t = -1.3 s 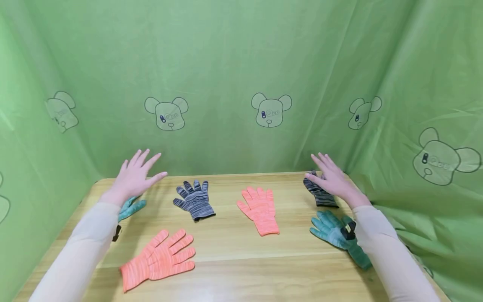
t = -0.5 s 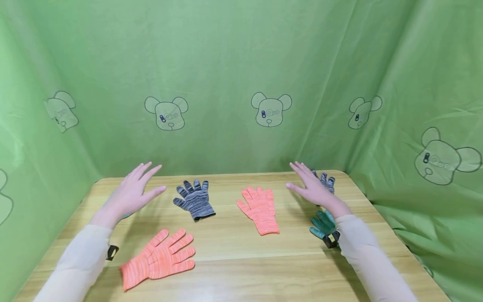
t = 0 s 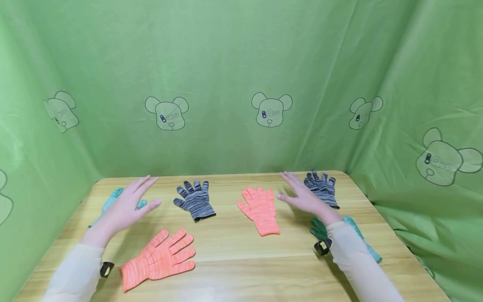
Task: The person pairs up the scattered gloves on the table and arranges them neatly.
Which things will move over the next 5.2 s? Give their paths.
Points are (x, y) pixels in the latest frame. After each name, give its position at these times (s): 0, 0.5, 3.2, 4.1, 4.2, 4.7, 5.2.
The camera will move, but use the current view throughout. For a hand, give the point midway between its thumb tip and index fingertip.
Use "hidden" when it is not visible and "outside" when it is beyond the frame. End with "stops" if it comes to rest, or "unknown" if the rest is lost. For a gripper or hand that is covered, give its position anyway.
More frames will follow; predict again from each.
orange knit glove: (160, 260) (160, 260) (164, 259) (166, 255) (167, 254) (168, 253) (167, 249)
orange knit glove: (261, 210) (261, 210) (253, 212) (251, 214) stops
left hand: (172, 189) (171, 202) (192, 225) (174, 253) stops
right hand: (290, 183) (284, 193) (273, 211) (271, 214) stops

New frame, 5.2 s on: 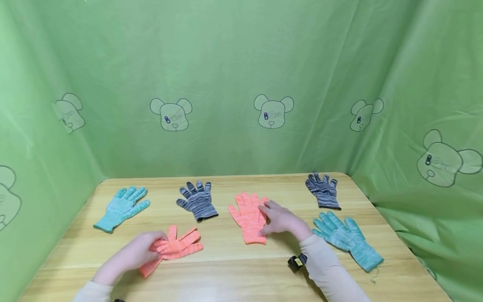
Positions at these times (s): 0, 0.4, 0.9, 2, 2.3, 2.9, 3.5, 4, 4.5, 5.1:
orange knit glove: (171, 248) (171, 243) (171, 241) (171, 233) (171, 231) (178, 225) (183, 222) (188, 218) (195, 212) (205, 207)
left hand: (178, 249) (179, 243) (179, 240) (181, 232) (181, 230) (188, 225) (194, 222) (199, 219) (205, 212) (214, 207)

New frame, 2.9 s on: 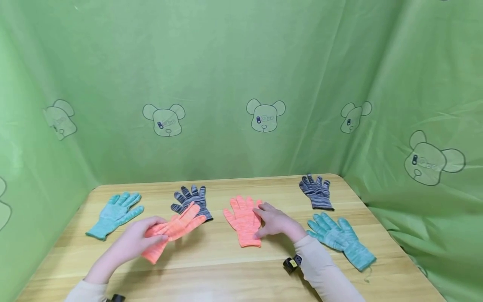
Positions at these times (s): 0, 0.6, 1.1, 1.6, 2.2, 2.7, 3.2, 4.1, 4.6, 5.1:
orange knit glove: (172, 230) (178, 226) (182, 222) (189, 216) (199, 210) (205, 207) (212, 205) (216, 200) (219, 200) (224, 198)
left hand: (183, 229) (188, 226) (193, 222) (200, 216) (208, 210) (215, 208) (220, 205) (225, 200) (228, 198) (232, 198)

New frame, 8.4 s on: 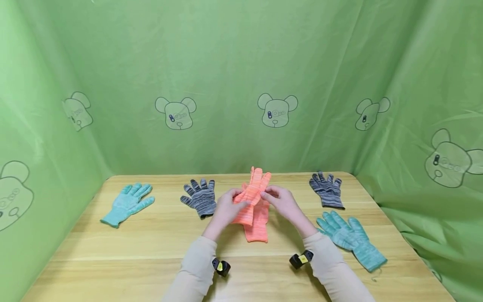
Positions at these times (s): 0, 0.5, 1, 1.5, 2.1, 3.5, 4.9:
orange knit glove: (252, 195) (253, 195) (254, 196) (254, 196) (254, 201) (256, 211) (255, 214)
left hand: (259, 195) (260, 196) (260, 195) (258, 195) (256, 195) (257, 202) (255, 207)
right hand: (273, 192) (274, 193) (275, 193) (275, 194) (276, 196) (280, 206) (278, 206)

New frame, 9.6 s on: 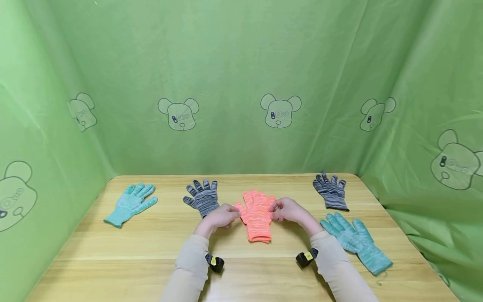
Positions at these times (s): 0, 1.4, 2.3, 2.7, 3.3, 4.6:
left hand: (253, 213) (252, 201) (243, 196) (237, 195) (226, 191) (214, 188)
right hand: (281, 213) (284, 209) (288, 205) (294, 204) (303, 204) (321, 205)

